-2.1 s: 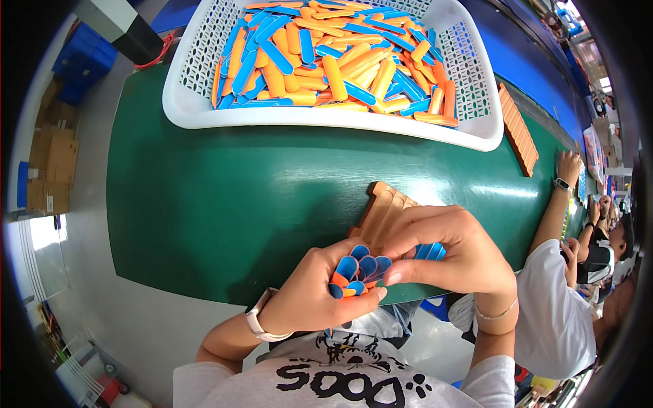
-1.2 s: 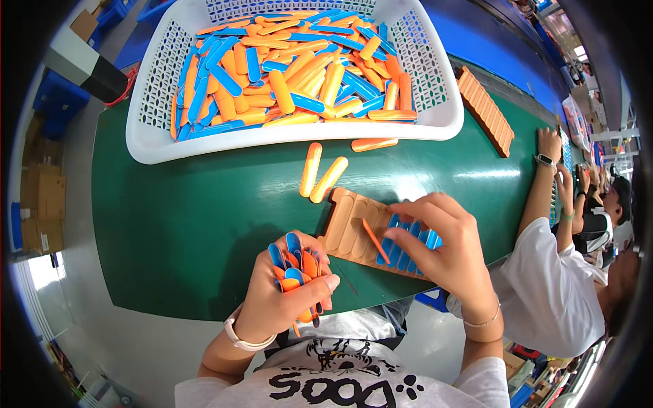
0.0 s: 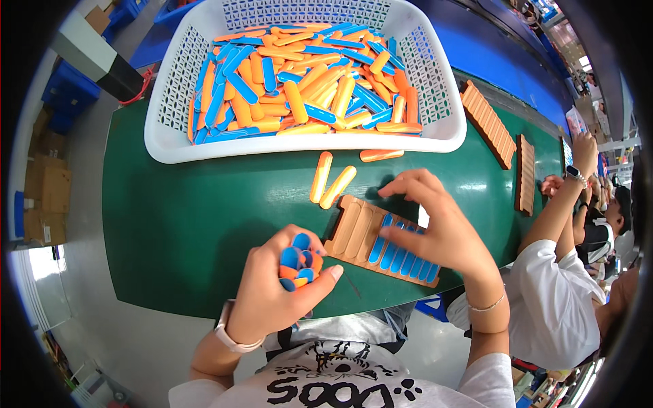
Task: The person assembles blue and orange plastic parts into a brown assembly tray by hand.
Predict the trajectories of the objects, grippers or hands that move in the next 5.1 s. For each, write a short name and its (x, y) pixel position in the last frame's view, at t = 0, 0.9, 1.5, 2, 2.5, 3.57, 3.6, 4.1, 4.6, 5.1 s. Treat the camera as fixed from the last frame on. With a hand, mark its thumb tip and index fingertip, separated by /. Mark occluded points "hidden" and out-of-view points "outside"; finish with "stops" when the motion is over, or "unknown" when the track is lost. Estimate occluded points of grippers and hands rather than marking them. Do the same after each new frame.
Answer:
bunch of blue and orange plastic parts: (299, 263) (330, 187) (260, 205) (265, 210) (270, 211) (258, 207) (258, 207) (251, 203) (246, 206) (266, 218)
blue and orange plastic part: (382, 155) (417, 205) (402, 183) (400, 190) (390, 209) (380, 235) (380, 235) (445, 201) stops
blue and orange plastic part: (321, 176) (321, 176) (321, 176) (321, 176) (321, 176) (293, 206) (293, 206) (287, 200) (285, 203) (304, 219)
blue and orange plastic part: (338, 187) (338, 187) (338, 187) (338, 187) (338, 187) (338, 187) (338, 187) (338, 187) (316, 206) (371, 227)
left hand: (335, 269)/(318, 256) (334, 199)/(321, 174) (279, 219)/(262, 212) (278, 223)/(259, 215) (281, 223)/(262, 217) (285, 226)/(274, 221) (285, 226)/(274, 221) (278, 221)/(269, 210) (273, 224)/(265, 215) (296, 239)/(284, 232)
right hand: (396, 223)/(391, 191) (417, 216)/(421, 209) (414, 204)/(408, 197) (404, 196)/(403, 193) (394, 199)/(394, 188) (386, 229)/(394, 193) (386, 229)/(396, 193) (372, 236)/(371, 208) (329, 221)/(319, 206) (376, 225)/(379, 193)

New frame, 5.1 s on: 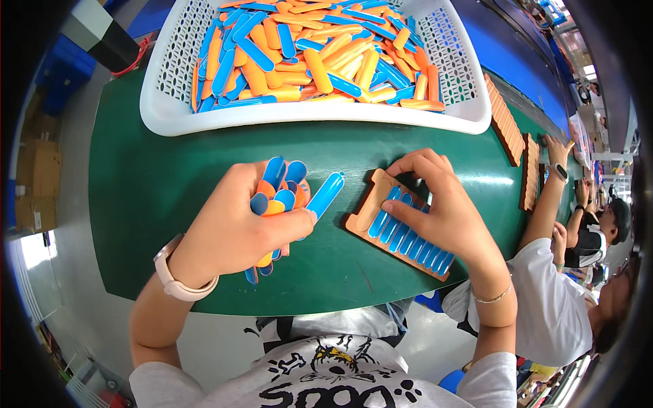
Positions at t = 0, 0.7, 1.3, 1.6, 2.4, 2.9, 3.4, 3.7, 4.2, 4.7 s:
bunch of blue and orange plastic parts: (279, 196) (287, 217) (256, 205) (254, 199) (276, 194) (253, 199) (251, 205) (237, 205) (273, 210) (263, 208)
brown slotted assembly tray: (404, 226) (404, 226) (411, 224) (471, 201) stops
brown slotted assembly tray: (505, 120) (505, 120) (505, 120) (505, 120) (389, 234) (379, 231) stops
blue and orange plastic part: (323, 198) (382, 189) (451, 177) stops
blue and orange plastic part: (385, 211) (456, 182) stops
blue and orange plastic part: hidden hidden hidden hidden hidden hidden hidden (315, 214) (361, 230) (354, 198)
left hand: (313, 221)/(298, 213) (332, 236)/(314, 231) (285, 179)/(278, 181) (266, 159)/(267, 169) (301, 152)/(302, 169) (253, 151)/(255, 168) (244, 149)/(246, 168) (254, 149)/(248, 167) (309, 208)/(308, 207) (304, 206)/(308, 197)
right hand: (393, 209)/(398, 174) (392, 176)/(399, 167) (400, 257)/(432, 183) (489, 159)/(519, 125) (393, 274)/(416, 214) (282, 246)/(287, 224) (292, 238)/(294, 224) (336, 230)/(349, 180) (356, 208)/(349, 188) (358, 183)/(363, 183)

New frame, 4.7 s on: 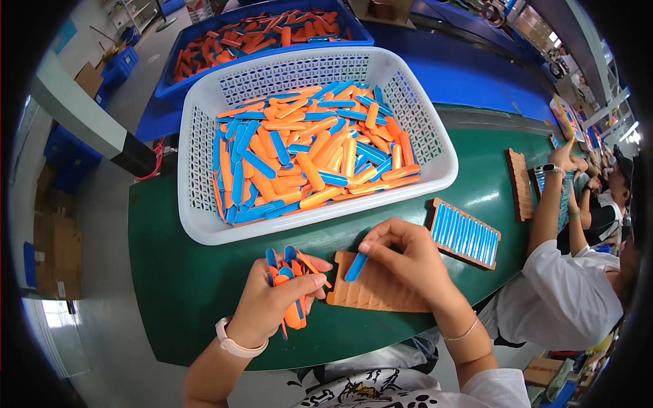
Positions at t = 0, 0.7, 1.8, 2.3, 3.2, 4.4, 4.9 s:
bunch of blue and orange plastic parts: (292, 284) (265, 274) (285, 277) (296, 283) (308, 285) (317, 285) (309, 287)
blue and orange plastic part: hidden (319, 265) (345, 270) stops
blue and orange plastic part: hidden hidden hidden (358, 274) (370, 281) hidden (369, 279)
blue and orange plastic part: hidden hidden hidden hidden (344, 269) hidden (379, 283)
blue and orange plastic part: hidden hidden hidden hidden hidden (332, 266) (377, 274)
left hand: (321, 278)/(324, 270) (290, 257)/(293, 254) (300, 261)/(301, 273) (318, 261)/(317, 262) (343, 290)/(326, 284) (339, 275)/(338, 264) (337, 286)/(334, 268)
right hand: (361, 250)/(366, 249) (326, 266)/(334, 241) (297, 341)/(285, 310) (365, 274)/(369, 264) (377, 269)/(386, 246) (343, 282)/(345, 268) (385, 267)/(383, 253)

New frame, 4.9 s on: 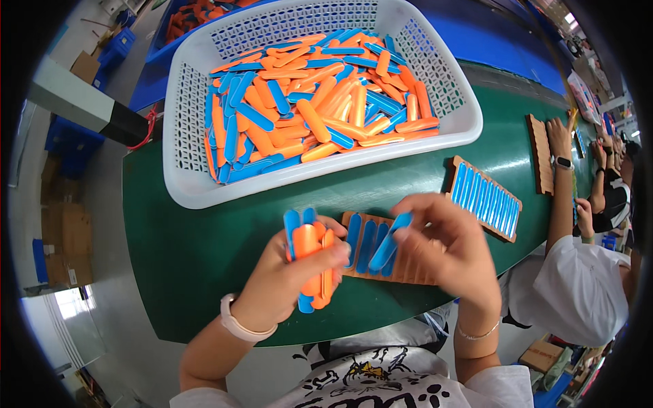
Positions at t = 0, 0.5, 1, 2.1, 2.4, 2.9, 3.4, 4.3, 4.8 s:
bunch of blue and orange plastic parts: (311, 257) (325, 262) (324, 265) (311, 262) (310, 260) (308, 253) (328, 259) (326, 255) (328, 253)
blue and orange plastic part: (390, 243) (403, 249) stops
blue and orange plastic part: hidden hidden (377, 260) (406, 255) (406, 255) (414, 256) stops
blue and orange plastic part: hidden hidden (361, 254) (431, 252) (423, 255) (429, 254) (423, 259) (424, 256) (436, 262)
left hand: (343, 256)/(340, 234) (360, 277)/(350, 238) (361, 281)/(352, 242) (328, 245)/(336, 231) (321, 249)/(335, 226) (327, 239)/(330, 216) (351, 266)/(350, 235) (351, 262)/(347, 232) (354, 259)/(349, 231)
right hand: (399, 235)/(397, 218) (402, 243)/(406, 223) (400, 244)/(395, 236) (435, 252)/(443, 235) (429, 248)/(443, 226) (424, 247)/(434, 225) (430, 249)/(435, 228) (423, 288)/(431, 274) (437, 288)/(451, 282)

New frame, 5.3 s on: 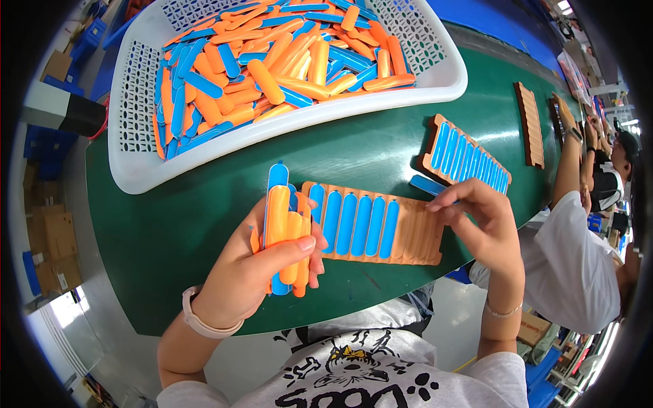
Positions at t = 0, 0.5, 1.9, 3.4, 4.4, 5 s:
bunch of blue and orange plastic parts: (285, 233) (283, 233) (306, 266) (316, 270) (295, 267) (305, 281)
blue and orange plastic part: (431, 187) (408, 233) (403, 226) stops
blue and orange plastic part: hidden hidden hidden (337, 275) (430, 249) (368, 315)
left hand: (312, 240)/(310, 209) (308, 239)/(307, 207) (333, 278)/(335, 248) (353, 306)/(347, 263) (338, 296)/(329, 261) (339, 313)/(332, 276)
right hand: (452, 203)/(450, 191) (420, 228)/(421, 204) (430, 214)/(429, 198) (359, 266)/(360, 256) (447, 249)/(456, 231) (379, 313)/(377, 291)

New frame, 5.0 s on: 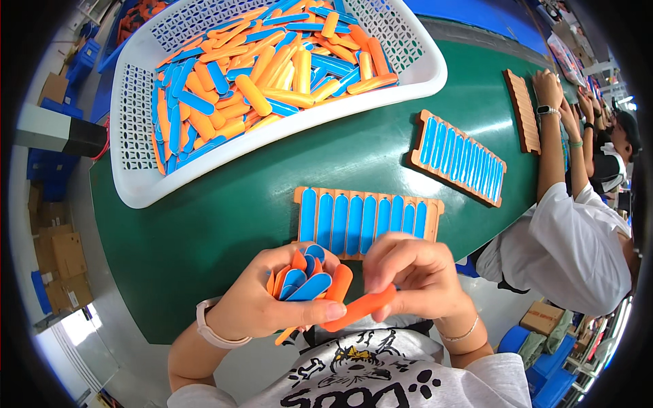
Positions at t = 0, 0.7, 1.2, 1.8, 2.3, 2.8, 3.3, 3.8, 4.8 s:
bunch of blue and orange plastic parts: (303, 280) (257, 236) (266, 241) (273, 238) (272, 236) (273, 239) (270, 237) (277, 219) (273, 233)
blue and orange plastic part: (396, 216) (396, 216) (396, 216) (396, 216) (395, 236) (394, 227) stops
blue and orange plastic part: (359, 308) (430, 230) stops
left hand: (337, 309)/(329, 275) (288, 245)/(285, 201) (296, 257)/(294, 206) (306, 260)/(301, 211) (307, 257)/(303, 205) (305, 259)/(301, 210) (304, 256)/(299, 205) (305, 220)/(290, 197) (303, 239)/(285, 208)
right hand: (374, 308)/(369, 286) (431, 228)/(444, 200) (417, 215)/(429, 183) (409, 218)/(431, 182) (389, 286)/(397, 235) (397, 279)/(417, 220) (400, 288)/(410, 229) (378, 287)/(390, 223) (411, 283)/(425, 233)

